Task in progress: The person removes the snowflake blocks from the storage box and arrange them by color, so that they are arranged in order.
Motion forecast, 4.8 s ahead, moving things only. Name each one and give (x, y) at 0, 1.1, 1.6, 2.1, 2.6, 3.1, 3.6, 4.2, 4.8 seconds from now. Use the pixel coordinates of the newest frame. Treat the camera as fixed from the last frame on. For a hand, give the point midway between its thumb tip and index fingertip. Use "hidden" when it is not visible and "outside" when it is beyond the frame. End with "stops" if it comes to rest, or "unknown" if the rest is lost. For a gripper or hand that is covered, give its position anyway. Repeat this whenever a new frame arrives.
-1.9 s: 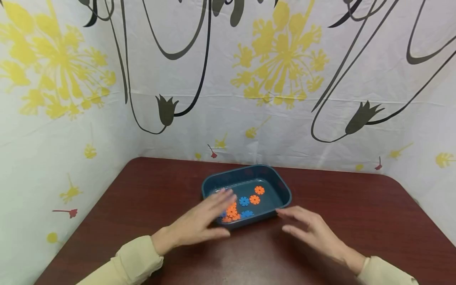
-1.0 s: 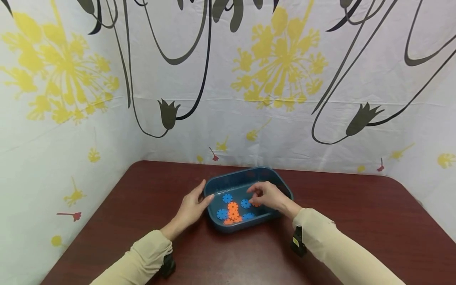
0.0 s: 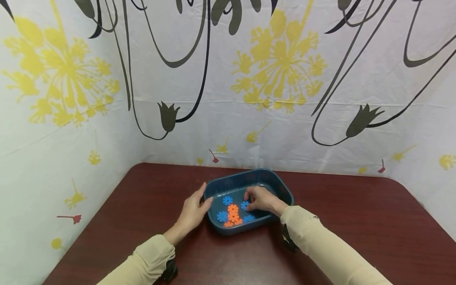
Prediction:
blue snowflake block: (245, 206) (265, 185) (307, 189) (311, 196) stops
right hand: (250, 206) (271, 184) (313, 187) (318, 194) (318, 195) (318, 196) (316, 188) (267, 189) (251, 217)

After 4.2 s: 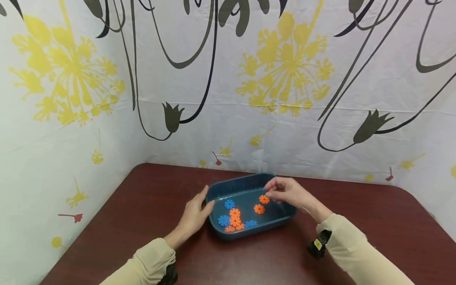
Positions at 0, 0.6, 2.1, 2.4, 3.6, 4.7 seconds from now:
blue snowflake block: (249, 225) (249, 225) (247, 224) (247, 224) (266, 197) (329, 200)
right hand: (270, 193) (253, 221) (253, 224) (253, 224) (271, 195) (336, 199)

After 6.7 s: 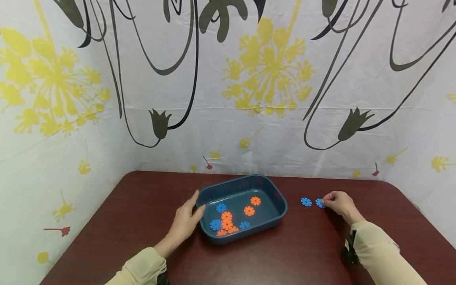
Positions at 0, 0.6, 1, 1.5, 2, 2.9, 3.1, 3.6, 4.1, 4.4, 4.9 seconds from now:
right hand: (328, 202) (328, 201) (313, 192) (268, 190) (249, 217) (248, 224) stops

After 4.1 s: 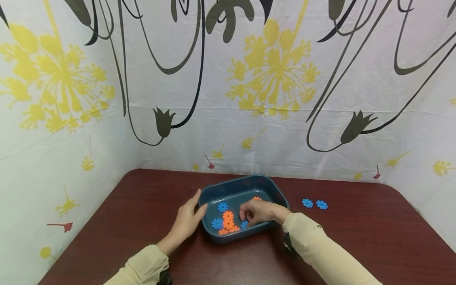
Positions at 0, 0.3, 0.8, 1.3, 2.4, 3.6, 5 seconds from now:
blue snowflake block: (244, 225) (244, 225) (244, 224) (245, 222) (252, 196) (328, 195) (338, 205)
right hand: (249, 225) (250, 225) (250, 223) (249, 219) (258, 193) (336, 193) (347, 206)

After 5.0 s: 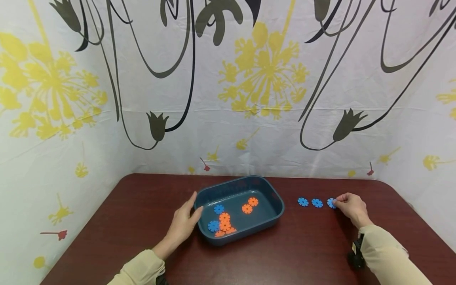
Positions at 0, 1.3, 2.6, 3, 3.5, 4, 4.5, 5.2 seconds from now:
right hand: (341, 203) (341, 204) (262, 189) (241, 196) (229, 202) (226, 206) stops

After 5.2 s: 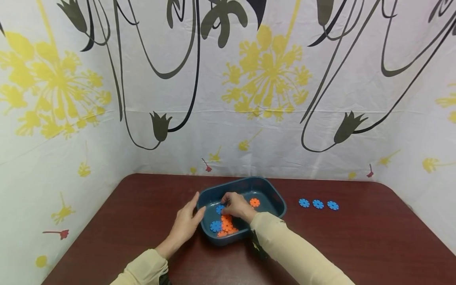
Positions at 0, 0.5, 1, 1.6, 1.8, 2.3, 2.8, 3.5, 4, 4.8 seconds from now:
blue snowflake block: (221, 209) (221, 209) (222, 209) (221, 209) (223, 207) (229, 202) (250, 189) (321, 187) (344, 201) (349, 206)
right hand: (226, 209) (226, 209) (227, 209) (227, 208) (228, 206) (234, 201) (256, 188) (328, 186) (352, 202) (358, 207)

